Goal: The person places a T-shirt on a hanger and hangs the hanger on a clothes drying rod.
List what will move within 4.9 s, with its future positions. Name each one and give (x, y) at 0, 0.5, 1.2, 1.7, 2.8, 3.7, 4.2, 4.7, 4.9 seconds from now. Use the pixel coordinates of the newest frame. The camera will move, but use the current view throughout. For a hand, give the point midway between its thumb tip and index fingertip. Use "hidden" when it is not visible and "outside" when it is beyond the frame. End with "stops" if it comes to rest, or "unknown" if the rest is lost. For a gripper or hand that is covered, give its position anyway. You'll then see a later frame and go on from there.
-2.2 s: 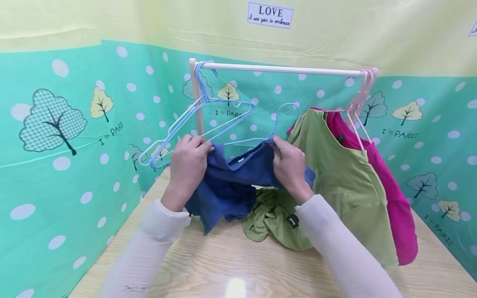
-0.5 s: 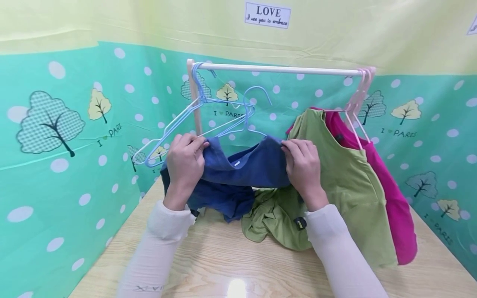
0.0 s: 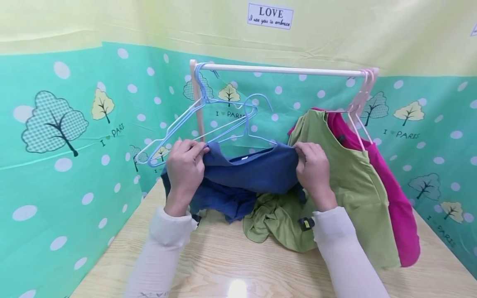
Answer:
light blue wire hanger: (247, 137) (244, 138) (244, 140) (243, 138) (249, 141) (255, 139) (261, 136) (268, 134) (270, 134)
left hand: (203, 144) (202, 148) (201, 148) (201, 149) (208, 151) (204, 150) (192, 153) (182, 151) (179, 153)
right hand: (295, 147) (287, 150) (295, 154) (292, 153) (267, 145) (263, 140) (268, 137) (274, 137) (276, 137)

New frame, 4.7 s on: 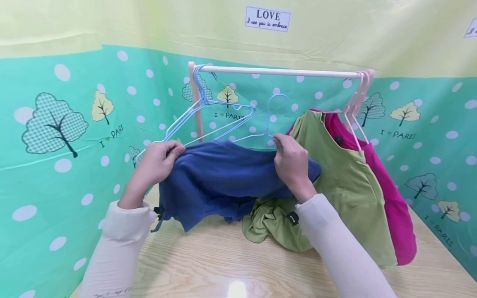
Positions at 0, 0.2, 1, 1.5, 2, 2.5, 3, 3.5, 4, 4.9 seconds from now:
dark blue T-shirt: (231, 178) (231, 178) (233, 180) (234, 183) (235, 177) (235, 173) (235, 175) (237, 177) (240, 179) (242, 181)
light blue wire hanger: (265, 135) (268, 135) (263, 138) (260, 138) (251, 128) (248, 123) (251, 126) (253, 127) (257, 130) (259, 126)
left hand: (181, 151) (178, 154) (198, 154) (207, 152) (195, 140) (191, 134) (195, 138) (199, 145) (208, 153) (224, 166)
right hand: (272, 138) (274, 137) (269, 140) (265, 140) (279, 142) (292, 142) (284, 138) (258, 142) (249, 130) (250, 125)

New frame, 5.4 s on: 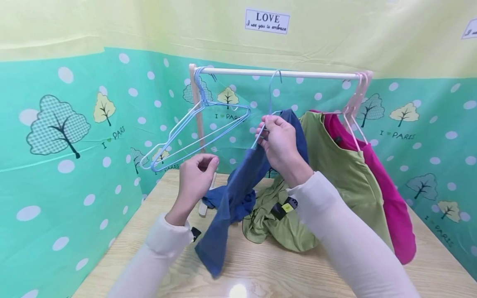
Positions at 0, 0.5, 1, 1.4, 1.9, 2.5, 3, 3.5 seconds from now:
dark blue T-shirt: (244, 182) (257, 184) (272, 186) (288, 183) (300, 183) (309, 184) (309, 184) (307, 187)
light blue wire hanger: (269, 118) (285, 107) (302, 104) (323, 104) (334, 104) (348, 114) stops
left hand: (214, 159) (201, 165) stops
right hand: (262, 116) (278, 105) (298, 106) (316, 106) (332, 111) (346, 115) (347, 120) (342, 122)

